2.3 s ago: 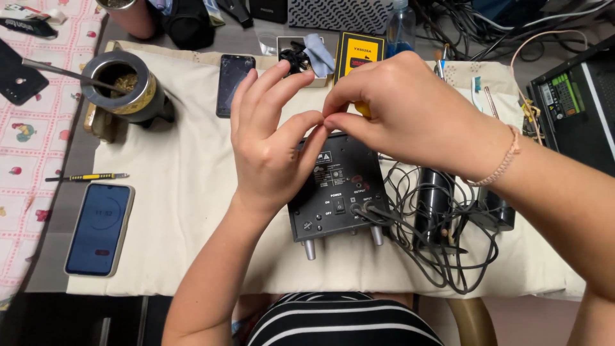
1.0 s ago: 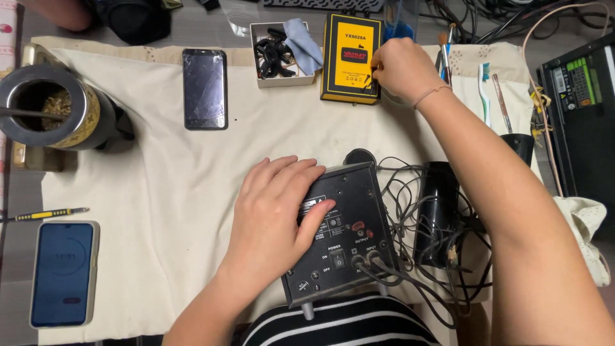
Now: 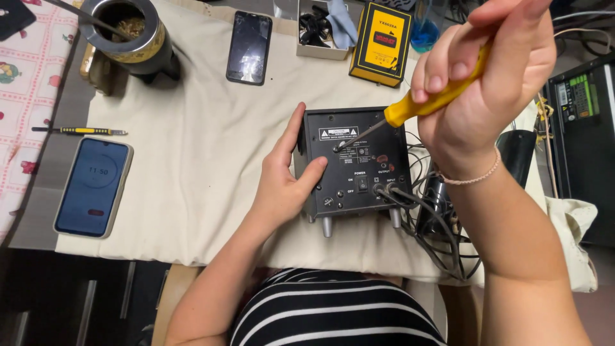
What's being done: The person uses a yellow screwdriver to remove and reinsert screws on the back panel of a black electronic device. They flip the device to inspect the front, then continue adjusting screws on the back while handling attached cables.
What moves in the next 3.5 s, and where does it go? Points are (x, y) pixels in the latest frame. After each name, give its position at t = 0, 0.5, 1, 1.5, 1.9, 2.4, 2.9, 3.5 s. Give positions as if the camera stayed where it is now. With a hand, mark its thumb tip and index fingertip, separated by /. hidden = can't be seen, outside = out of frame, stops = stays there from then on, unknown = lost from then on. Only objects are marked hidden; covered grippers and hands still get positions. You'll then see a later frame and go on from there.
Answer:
yellow screwdriver: (423, 102) (417, 103) (403, 129) (401, 129) (401, 127) (393, 127) (384, 114) (375, 123)
left hand: (321, 158)/(301, 104) (320, 159)/(300, 106) (321, 159)/(301, 106) (320, 157)/(301, 106) (320, 158)/(301, 106) (321, 157)/(302, 106) (344, 143)/(362, 118) (345, 141)/(358, 127)
right hand: (543, 11)/(475, 21) (528, 7)/(467, 22) (540, 70)/(472, 77) (542, 72)/(474, 77) (538, 63)/(468, 73) (500, 48)/(439, 64) (416, 46)/(377, 84) (391, 132)/(408, 130)

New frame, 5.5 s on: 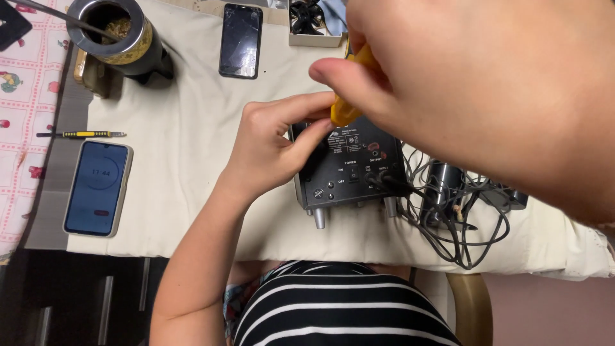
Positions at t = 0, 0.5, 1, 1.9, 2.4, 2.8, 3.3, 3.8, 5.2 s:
yellow screwdriver: (346, 108) (340, 113) (342, 83) (343, 96) (338, 104) (341, 106) (346, 86) (339, 93) (337, 107)
left hand: (329, 120)/(341, 101) (326, 131)/(338, 112) (335, 125)/(329, 133) (338, 127)/(349, 124) (341, 128)/(339, 123) (334, 129)/(334, 126) (328, 127)/(328, 128) (327, 131)/(330, 133) (327, 140)/(338, 133)

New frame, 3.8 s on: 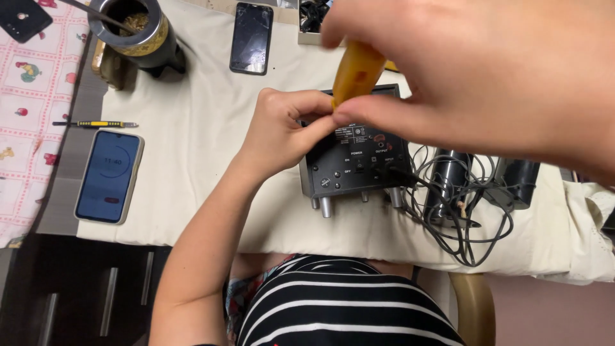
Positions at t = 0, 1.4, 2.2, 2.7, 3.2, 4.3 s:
yellow screwdriver: (356, 77) (353, 89) (361, 69) (365, 69) (360, 71) (356, 92)
left hand: (340, 118)/(343, 119) (340, 126)/(351, 120) (345, 114)/(343, 121) (344, 116)/(347, 115) (351, 114)/(357, 105) (343, 121)/(355, 92)
right hand: (360, 97)/(345, 66) (354, 110)/(328, 70) (335, 85)/(359, 46) (340, 66)/(351, 30) (366, 79)/(334, 19) (422, 100)/(357, 93)

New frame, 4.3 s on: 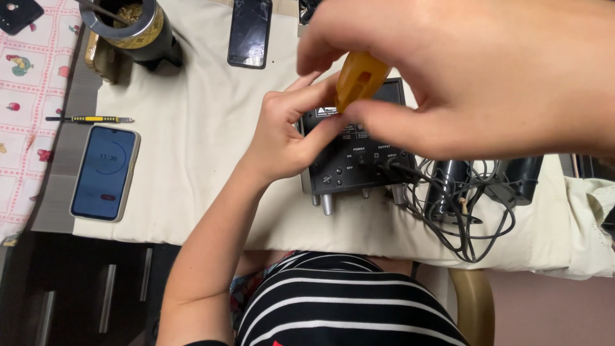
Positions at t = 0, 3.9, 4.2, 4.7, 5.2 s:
yellow screwdriver: (357, 82) (374, 70) (383, 58) (484, 82) (459, 84)
left hand: (343, 113)/(355, 81) (351, 114)/(364, 91) (356, 110)/(353, 102) (336, 130)/(339, 128) (326, 122)/(333, 111)

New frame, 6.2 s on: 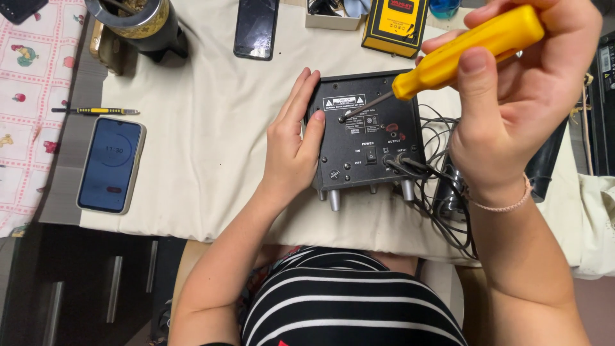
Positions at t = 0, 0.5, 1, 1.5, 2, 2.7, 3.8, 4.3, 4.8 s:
yellow screwdriver: (440, 65) (396, 70) (389, 59) (377, 55) (379, 53) (377, 60) (384, 51) (371, 61) (381, 57)
left hand: (318, 113)/(316, 75) (327, 113)/(332, 71) (353, 107)/(357, 98) (355, 107)/(357, 98) (384, 88)/(362, 58) (397, 86)/(404, 16) (380, 83)/(393, 11) (375, 94)/(389, 27) (384, 97)/(402, 30)
right hand: (478, 45)/(516, 8) (409, 57)/outside (376, 40)/(435, 17) (403, 35)/(427, 4) (370, 43)/(419, 26) (384, 42)/(420, 19) (423, 16)/outside (392, 31)/(402, 27) unknown

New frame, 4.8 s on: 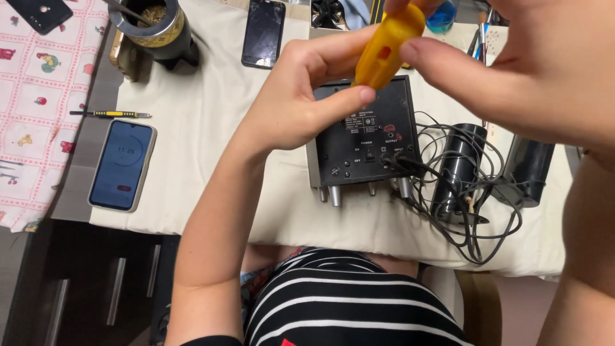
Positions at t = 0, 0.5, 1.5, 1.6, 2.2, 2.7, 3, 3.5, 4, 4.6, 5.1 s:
black speaker box: (364, 134) (364, 134) (364, 134) (364, 134) (364, 134) (364, 134) (364, 134) (364, 122) (357, 123) (357, 131) (356, 132)
yellow screwdriver: (379, 60) (374, 74) (369, 77) (371, 77) (359, 64) (253, 129) (264, 141) (270, 110) stops
metal tweezers: hidden hidden hidden hidden hidden (469, 58) (469, 58) (470, 42) (471, 43) (422, 57) (390, 91)
left hand: (381, 95)/(396, 37) (372, 101)/(394, 69) (367, 106)/(378, 81) (376, 110)/(370, 89) (375, 108)/(356, 80) (262, 135)/(245, 152) (275, 146)/(253, 153) (343, 127)/(340, 103) (341, 128)/(332, 100) (337, 141)/(304, 84) (337, 142)/(305, 86)

